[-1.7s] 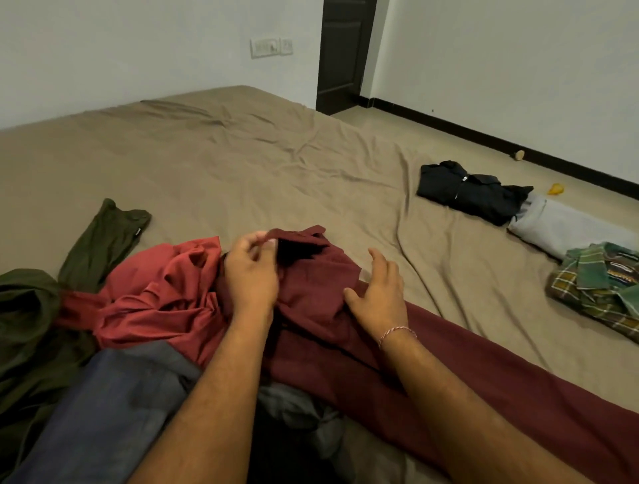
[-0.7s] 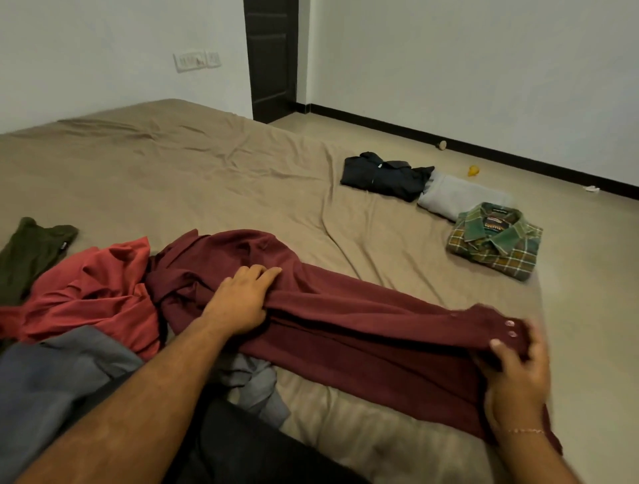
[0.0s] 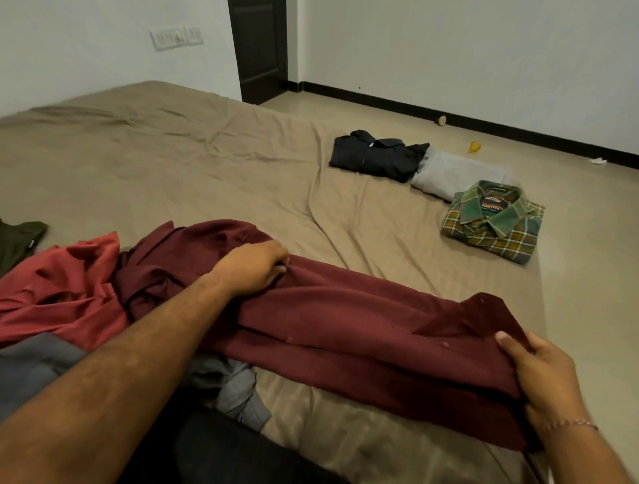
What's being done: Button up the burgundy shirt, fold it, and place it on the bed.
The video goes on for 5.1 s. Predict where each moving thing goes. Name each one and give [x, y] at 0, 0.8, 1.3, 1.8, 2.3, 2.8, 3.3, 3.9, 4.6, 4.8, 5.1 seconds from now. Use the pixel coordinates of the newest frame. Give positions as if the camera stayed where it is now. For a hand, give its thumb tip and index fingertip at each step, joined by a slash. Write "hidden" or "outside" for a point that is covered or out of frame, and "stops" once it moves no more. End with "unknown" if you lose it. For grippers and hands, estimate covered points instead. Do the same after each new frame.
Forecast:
burgundy shirt: [324, 324] [335, 331] [340, 324] [331, 315] [336, 308] [325, 302] [316, 293] [312, 312] [330, 326] [330, 320] [326, 325]
pink shirt: [60, 294] [60, 294] [60, 294] [60, 294] [46, 304] stops
left hand: [285, 268]/[283, 266] [356, 299]/[353, 268] [332, 312]/[321, 276] [149, 272]/[156, 249] [127, 280]/[117, 274] [95, 303]/[82, 283] [131, 266]/[121, 267] outside [258, 306]/[274, 269] [230, 298]/[235, 285] [242, 280]/[246, 256]
right hand: [497, 336]/[496, 327] [467, 317]/[460, 296] [416, 338]/[423, 307] [253, 318]/[258, 278] [279, 332]/[282, 292] [293, 334]/[295, 294] [297, 338]/[300, 299] [288, 334]/[295, 292] [412, 303]/[421, 302] [400, 301]/[402, 294] [494, 327]/[489, 318]

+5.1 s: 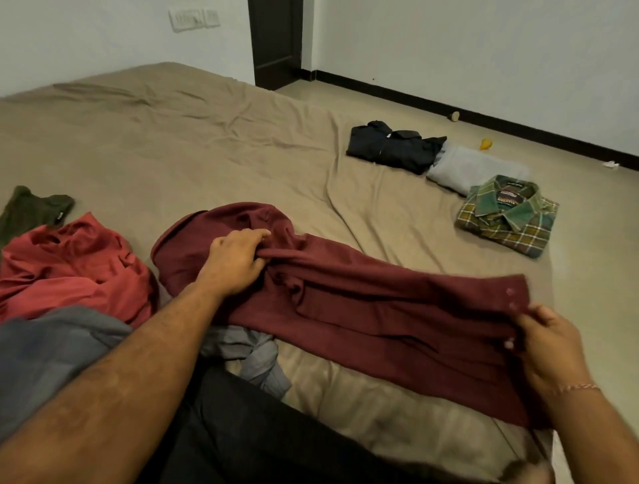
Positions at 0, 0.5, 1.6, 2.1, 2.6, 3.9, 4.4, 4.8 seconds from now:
burgundy shirt: [344, 304] [350, 306] [331, 297] [320, 292] [329, 298] [338, 295] [353, 300] [328, 292]
left hand: [264, 258]/[268, 236] [256, 243]/[265, 244] [313, 287]/[311, 263] [471, 357]/[469, 312] [471, 368]/[467, 324] [514, 322]/[480, 320] [508, 295]/[506, 312] [476, 317]/[471, 309]
right hand: [506, 313]/[501, 305] [478, 311]/[481, 313] [544, 348]/[522, 338] [481, 332]/[525, 316] [479, 333]/[490, 331] [493, 320]/[500, 335] [493, 314]/[483, 291] [481, 310]/[458, 295]

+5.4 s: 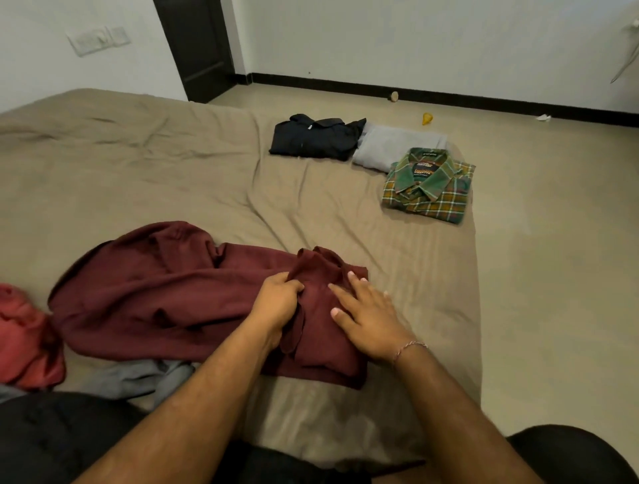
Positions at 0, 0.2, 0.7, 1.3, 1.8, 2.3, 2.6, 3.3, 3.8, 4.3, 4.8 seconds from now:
burgundy shirt: [205, 301] [209, 302] [205, 305] [261, 307] [249, 305] [243, 302] [318, 312] [256, 310] [234, 288] [250, 276] [303, 153]
left hand: [301, 290]/[312, 287] [296, 286]/[285, 247] [337, 308]/[331, 288] [325, 292]/[328, 266] [332, 296]/[311, 263] [315, 287]/[324, 282] [331, 278]/[344, 268] [255, 280]/[265, 280] [173, 268]/[228, 273] [241, 284]/[241, 261] [270, 178]/[273, 158]
right hand: [333, 309]/[331, 282] [354, 284]/[368, 261] [369, 281]/[344, 283] [377, 286]/[372, 279] [356, 285]/[342, 290] [363, 283]/[344, 285] [385, 275]/[364, 278] [272, 312]/[277, 282] [265, 340]/[249, 295] [268, 316]/[268, 286] [350, 183]/[345, 184]

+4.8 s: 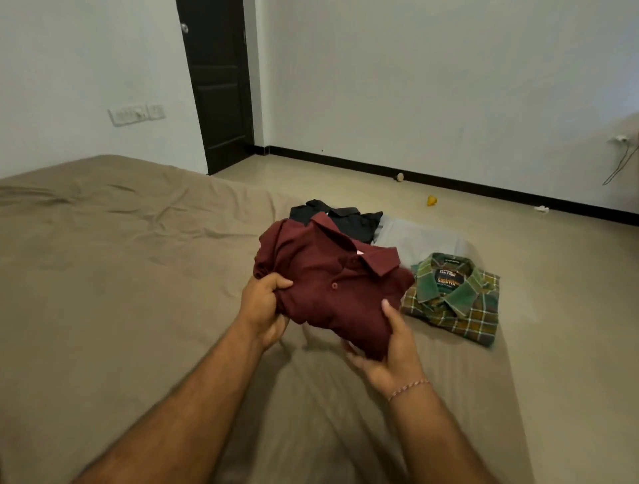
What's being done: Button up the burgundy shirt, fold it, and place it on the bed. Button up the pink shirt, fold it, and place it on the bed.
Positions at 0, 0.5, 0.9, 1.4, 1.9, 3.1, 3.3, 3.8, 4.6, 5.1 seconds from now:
burgundy shirt: [332, 281] [349, 264] [339, 276] [337, 272] [338, 279] stops
pink shirt: outside outside outside outside outside [48, 382] [157, 248] [346, 390] [292, 463] [283, 467]
left hand: [288, 290]/[292, 264] [310, 261]/[288, 235] [334, 268]/[325, 251] [314, 287]/[311, 269] [20, 430]/[30, 418] outside/[1, 325] [48, 96]/[99, 89] [247, 244]/[248, 246] [226, 467]/[235, 460] [158, 443]/[179, 424]
right hand: [376, 303]/[369, 299] [373, 289]/[392, 269] [346, 272]/[355, 256] [320, 290]/[325, 261] [19, 458]/[28, 420] [112, 246]/[97, 247] [240, 104]/[225, 109] [422, 222]/[434, 227] outside [326, 434]/[333, 439]

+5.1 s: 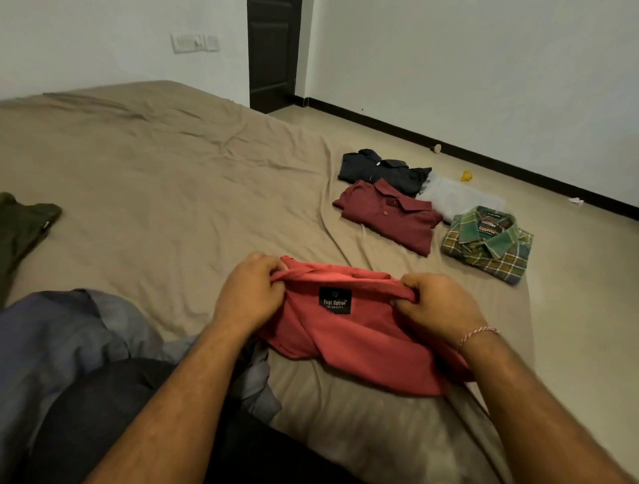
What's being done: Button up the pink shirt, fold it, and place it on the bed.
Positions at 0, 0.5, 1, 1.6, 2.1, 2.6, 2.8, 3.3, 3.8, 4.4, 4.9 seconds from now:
pink shirt: [354, 324] [382, 313] [563, 84] [594, 163] [420, 408] [400, 426] [395, 429] [404, 424] [404, 431] [395, 431] [393, 433]
left hand: [276, 286]/[288, 279] [270, 237]/[282, 241] outside outside [381, 218]/[391, 208] [370, 353]/[371, 350] [369, 352]/[371, 351] [384, 343]/[385, 342] [398, 349]/[397, 352] [399, 359]/[402, 367] [393, 358]/[394, 368]
right hand: [395, 301]/[401, 304] [480, 288]/[484, 298] outside outside [487, 288]/[488, 288] [422, 364]/[436, 376] [413, 364]/[423, 373] [419, 356]/[423, 351] [410, 358]/[414, 352] [406, 362]/[412, 356] [408, 369]/[405, 360]

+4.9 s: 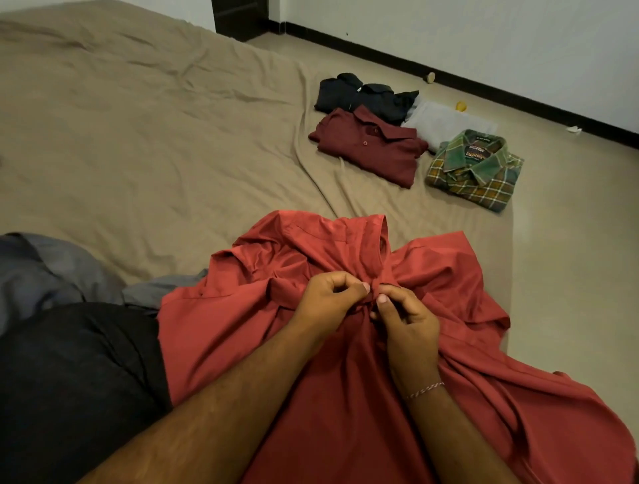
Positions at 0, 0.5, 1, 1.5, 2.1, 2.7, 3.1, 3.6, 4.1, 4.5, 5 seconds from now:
pink shirt: [359, 354] [359, 350] [359, 353] [362, 364] [371, 359] [371, 300] [363, 344] [367, 354] [367, 366] [355, 367] [351, 368]
left hand: [366, 287]/[367, 296] [361, 288]/[367, 295] [364, 294]/[360, 303] [371, 298]/[371, 303] [361, 291]/[376, 270] [326, 163]/[330, 158] [300, 239]/[309, 228] [329, 295]/[339, 288] [345, 332]/[349, 329] [348, 312]/[347, 307] [346, 308]/[347, 307]
right hand: [382, 297]/[378, 288] [369, 302]/[373, 292] [369, 304]/[370, 295] [381, 306]/[378, 298] [395, 280]/[389, 282] [428, 213]/[425, 220] [384, 299]/[385, 299] [397, 302]/[408, 304] [412, 300]/[417, 305] [362, 315]/[367, 318] [354, 316]/[357, 311]

